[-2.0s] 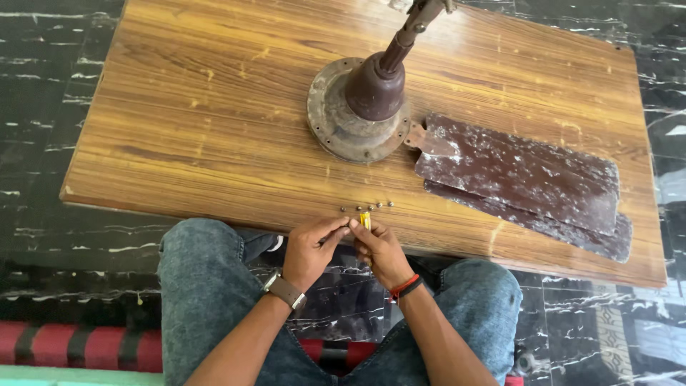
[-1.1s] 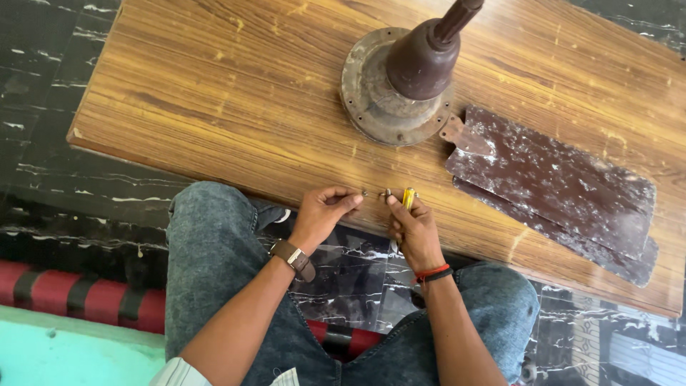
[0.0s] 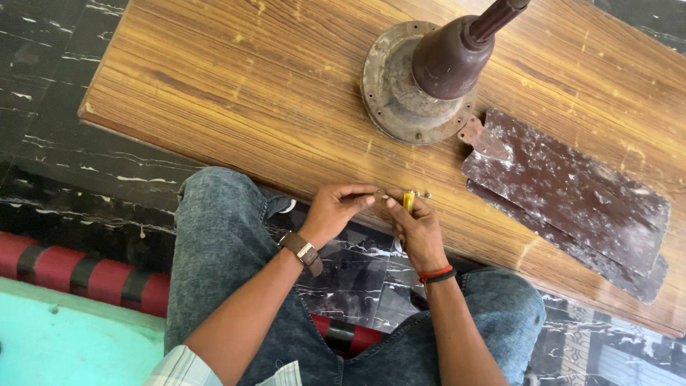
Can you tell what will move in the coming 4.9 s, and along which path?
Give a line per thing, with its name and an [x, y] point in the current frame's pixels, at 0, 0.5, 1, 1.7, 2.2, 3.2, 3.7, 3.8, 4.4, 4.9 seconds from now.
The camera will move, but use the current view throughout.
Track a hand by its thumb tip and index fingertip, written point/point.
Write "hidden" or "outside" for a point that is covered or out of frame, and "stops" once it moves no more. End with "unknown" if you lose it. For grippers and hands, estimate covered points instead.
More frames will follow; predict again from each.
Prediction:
yellow screwdriver: [408, 202] [405, 205] [403, 205] [402, 204] [464, 194] [485, 229] [461, 232] [460, 232] [449, 227] [439, 225]
small metal screw: hidden [380, 200] [378, 204] [381, 202] [376, 205] [366, 210] [382, 199] stops
left hand: [371, 201]/[374, 189] [379, 207]/[379, 199] [379, 209]/[378, 200] [378, 211]/[385, 196] [361, 196]/[360, 188] [363, 208]/[358, 192] [392, 253]/[391, 215] [393, 251]/[393, 211] [394, 248]/[391, 209] [391, 244]/[387, 204]
right hand: [391, 203]/[388, 197] [387, 205]/[385, 198] [384, 209]/[383, 203] [388, 203]/[386, 215] [451, 185]/[438, 189] [512, 220]/[477, 220] [460, 238]/[469, 225] [460, 236]/[468, 222] [448, 234]/[456, 220] [438, 235]/[445, 218]

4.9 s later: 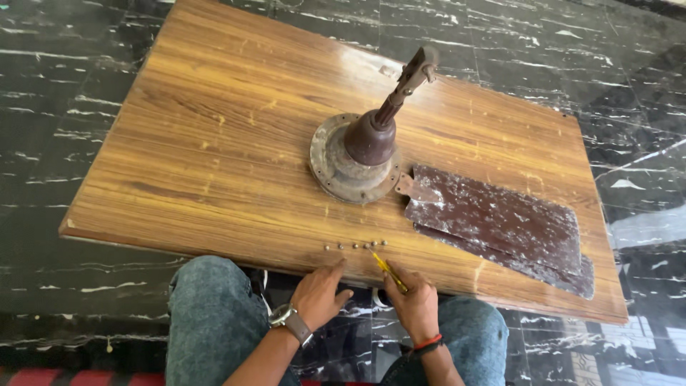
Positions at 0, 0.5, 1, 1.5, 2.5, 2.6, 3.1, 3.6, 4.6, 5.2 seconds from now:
yellow screwdriver: [386, 268] [384, 273] [376, 274] [374, 273] [361, 272] [360, 271] [350, 272] [402, 208] [387, 204] [376, 210]
left hand: [350, 293]/[341, 258] [348, 292]/[341, 257] [344, 293]/[338, 258] [344, 290]/[336, 256] [336, 286]/[330, 259] [335, 286]/[330, 260] [329, 282]/[326, 263] [363, 175]/[345, 137] [408, 66]/[394, 60] [406, 62]/[393, 62]
right hand: [387, 277]/[390, 261] [384, 280]/[388, 266] [377, 282]/[381, 267] [376, 283]/[378, 267] [362, 282]/[365, 266] [363, 283]/[366, 267] [354, 281]/[356, 265] [402, 221]/[406, 207] [390, 214]/[394, 201] [380, 218]/[382, 206]

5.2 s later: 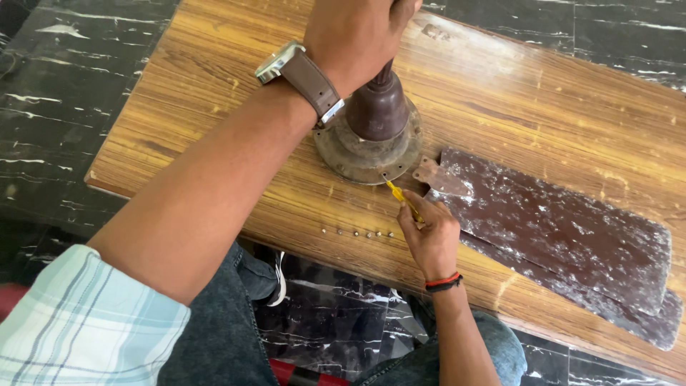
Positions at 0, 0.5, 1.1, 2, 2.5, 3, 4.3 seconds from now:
yellow screwdriver: [400, 196] [403, 195] [375, 203] [409, 190] [393, 194] [398, 196] [422, 182]
left hand: outside/[399, 2] [410, 11]/outside [436, 21]/outside [434, 3]/outside [440, 0]/outside [442, 2]/[423, 0] outside
right hand: [404, 206]/[407, 192] [409, 207]/[413, 192] [379, 218]/[381, 201] [412, 199]/[418, 187] [399, 208]/[403, 193] [399, 206]/[405, 193] [424, 198]/[431, 180]

